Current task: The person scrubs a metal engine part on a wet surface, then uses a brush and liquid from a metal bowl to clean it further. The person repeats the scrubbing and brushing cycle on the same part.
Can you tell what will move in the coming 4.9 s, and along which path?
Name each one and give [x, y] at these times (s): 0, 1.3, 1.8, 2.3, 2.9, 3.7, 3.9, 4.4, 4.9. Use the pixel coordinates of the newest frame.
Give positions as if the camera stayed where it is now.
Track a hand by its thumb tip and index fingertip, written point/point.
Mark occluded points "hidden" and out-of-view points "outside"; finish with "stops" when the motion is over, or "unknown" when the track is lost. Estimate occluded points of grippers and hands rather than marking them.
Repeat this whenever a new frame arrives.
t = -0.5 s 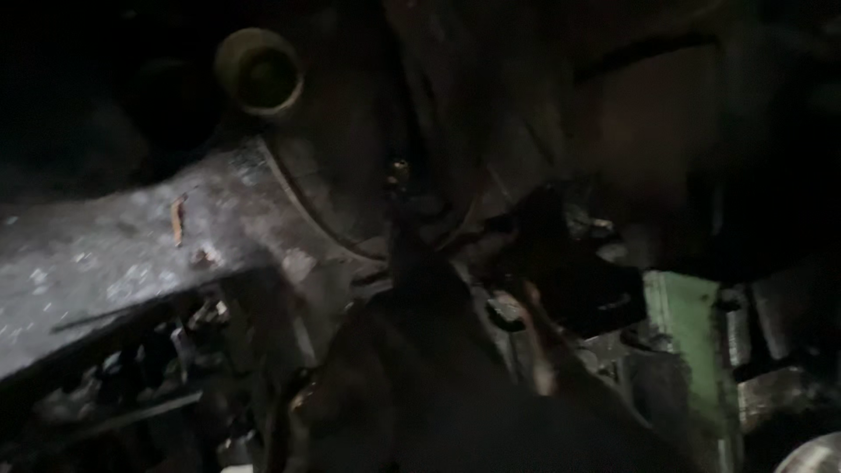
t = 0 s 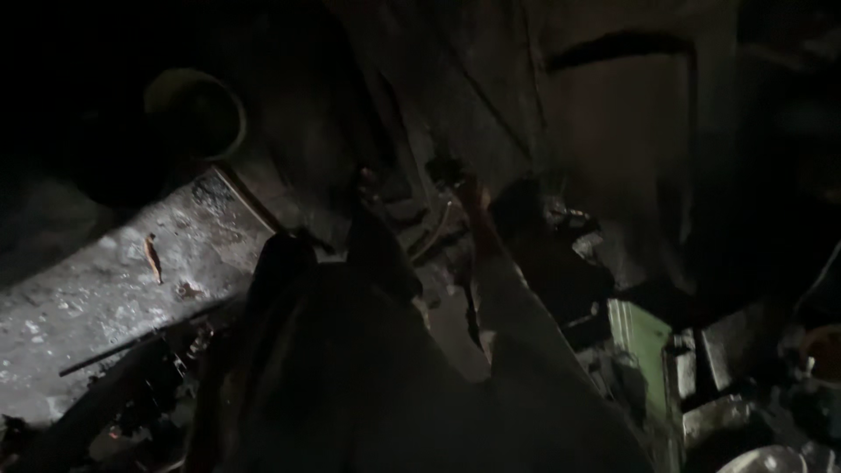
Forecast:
white plastic squeeze bottle: hidden hidden hidden hidden hidden [736, 455] [736, 455] [710, 421] outside
right hand: [441, 165]/[452, 174] [280, 158]/[296, 160] [282, 180]/[296, 179] [307, 348]/[315, 342] [320, 446]/[324, 441] outside outside outside outside

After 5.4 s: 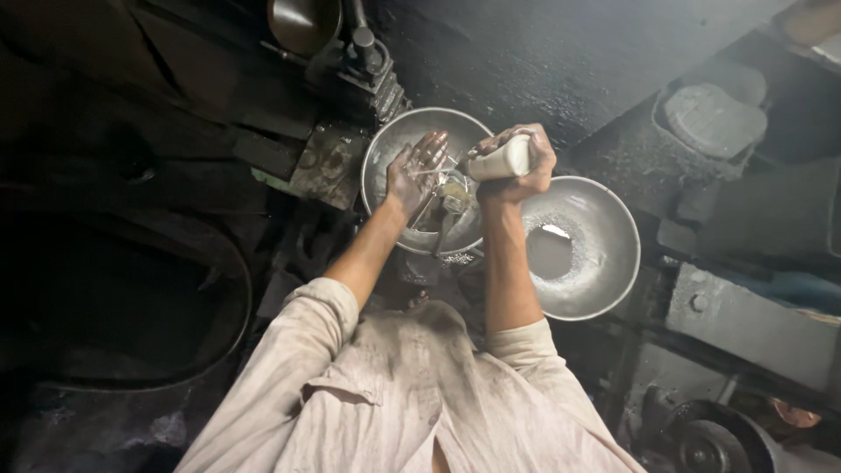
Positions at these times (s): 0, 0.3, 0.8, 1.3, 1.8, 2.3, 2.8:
white plastic squeeze bottle: [501, 160] [498, 153] [491, 143] [448, 152] [408, 160] stops
left hand: [408, 142]/[435, 130] [420, 132]/[448, 120] [427, 132]/[453, 116] [452, 127]/[473, 126] [438, 129]/[468, 132] [426, 126]/[454, 134] [389, 95]/[431, 104]
right hand: [542, 141]/[517, 139] [545, 137]/[520, 132] [532, 128]/[511, 123] [474, 148]/[471, 138] [439, 134]/[457, 115] [420, 155]/[441, 126] [413, 183]/[440, 162]

